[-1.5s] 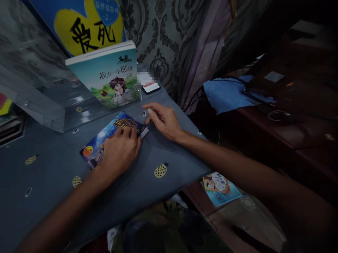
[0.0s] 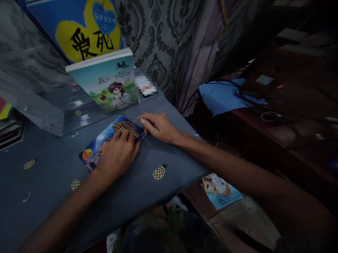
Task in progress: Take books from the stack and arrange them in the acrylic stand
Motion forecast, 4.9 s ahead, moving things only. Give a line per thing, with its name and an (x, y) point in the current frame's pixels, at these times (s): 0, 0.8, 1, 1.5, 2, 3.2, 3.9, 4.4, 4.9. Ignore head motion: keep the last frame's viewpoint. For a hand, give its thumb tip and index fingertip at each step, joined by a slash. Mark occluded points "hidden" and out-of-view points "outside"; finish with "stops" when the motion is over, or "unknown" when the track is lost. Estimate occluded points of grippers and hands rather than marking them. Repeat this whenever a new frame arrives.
dark blue book with gold title: (111, 142) (118, 142) (118, 142) (121, 141) stops
left hand: (138, 140)/(131, 140) (107, 139)/(105, 140) (107, 139)/(104, 140) (141, 167)/(134, 153) (139, 164)/(135, 158) (139, 165)/(139, 155) (138, 166)/(137, 156) (137, 141)/(137, 132) (132, 121)/(134, 115)
right hand: (140, 120)/(135, 123) (134, 113)/(129, 114) (133, 112)/(129, 114) (134, 125)/(126, 122) (144, 147)/(136, 148) (148, 171)/(140, 171) (152, 172)/(138, 169) (154, 173)/(138, 169) (153, 171)/(140, 167)

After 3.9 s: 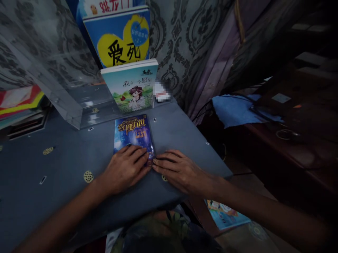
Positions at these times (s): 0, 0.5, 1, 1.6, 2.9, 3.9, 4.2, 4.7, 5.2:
dark blue book with gold title: (133, 141) (133, 142) (134, 142) (134, 143) (134, 142) (132, 142) (133, 142) (135, 144) (138, 146)
left hand: (150, 165)/(149, 156) (149, 142)/(150, 134) (146, 123)/(148, 117) (141, 124)/(147, 118) (115, 128)/(120, 121) (129, 164)/(133, 146) (138, 161)/(141, 141) (120, 134)/(119, 124) (122, 126)/(123, 127)
right hand: (162, 173)/(149, 169) (164, 174)/(149, 169) (164, 172)/(152, 167) (146, 133)/(140, 127) (142, 152)/(141, 127) (149, 170)/(143, 133) (149, 171)/(144, 133) (135, 140)/(138, 121) (138, 134)/(141, 116)

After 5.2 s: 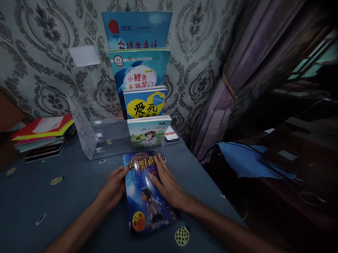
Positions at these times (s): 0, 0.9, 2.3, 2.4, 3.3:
dark blue book with gold title: (148, 190) (148, 182) (145, 120) (145, 115) (146, 120)
left hand: (135, 166)/(135, 166) (130, 157)/(136, 157) (123, 103)/(129, 106) (122, 98)/(129, 103) (130, 111)/(130, 119)
right hand: (148, 176)/(152, 155) (160, 161)/(154, 160) (159, 110)/(155, 105) (160, 107)/(157, 102) (159, 115)/(158, 106)

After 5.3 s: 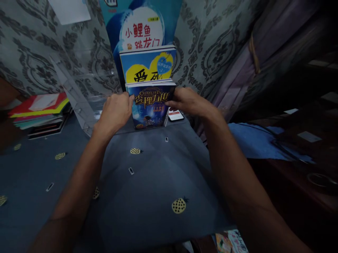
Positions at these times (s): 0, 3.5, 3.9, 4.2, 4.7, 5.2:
left hand: (132, 95)/(129, 103) (126, 104)/(126, 101) (124, 102)/(129, 97) (127, 102)/(131, 96) (128, 102)/(132, 99) (127, 96)/(124, 88)

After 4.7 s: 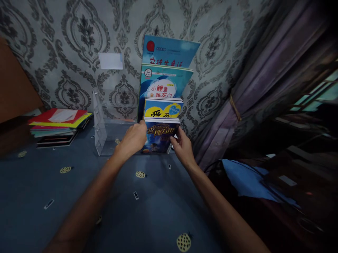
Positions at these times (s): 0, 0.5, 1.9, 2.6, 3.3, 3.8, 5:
left hand: (144, 130)/(147, 128) (145, 126)/(143, 119) (159, 127)/(164, 117) (137, 169)/(145, 167) (136, 175)/(139, 175) (105, 170)/(114, 168) (77, 131)/(69, 116)
right hand: (169, 136)/(174, 121) (161, 153)/(171, 140) (150, 163)/(150, 147) (149, 166)/(144, 155) (148, 166)/(144, 160) stops

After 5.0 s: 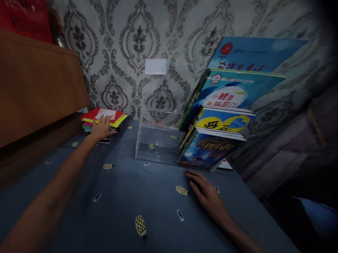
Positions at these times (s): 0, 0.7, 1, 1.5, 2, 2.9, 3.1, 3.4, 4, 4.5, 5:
red notebook with white label: (104, 115) (104, 114) (103, 114) (99, 116) (101, 116) (101, 115) (101, 114) (98, 117) (101, 155) (99, 158) (97, 174)
left hand: (116, 131)/(111, 116) (112, 125)/(114, 121) (112, 123)/(113, 123) (98, 126)/(101, 122) (109, 125)/(111, 121) (115, 121)/(113, 120) (109, 118)/(109, 118) (98, 124)/(100, 121) (87, 180)/(94, 170) (98, 144)/(94, 140) (100, 157)/(97, 149)

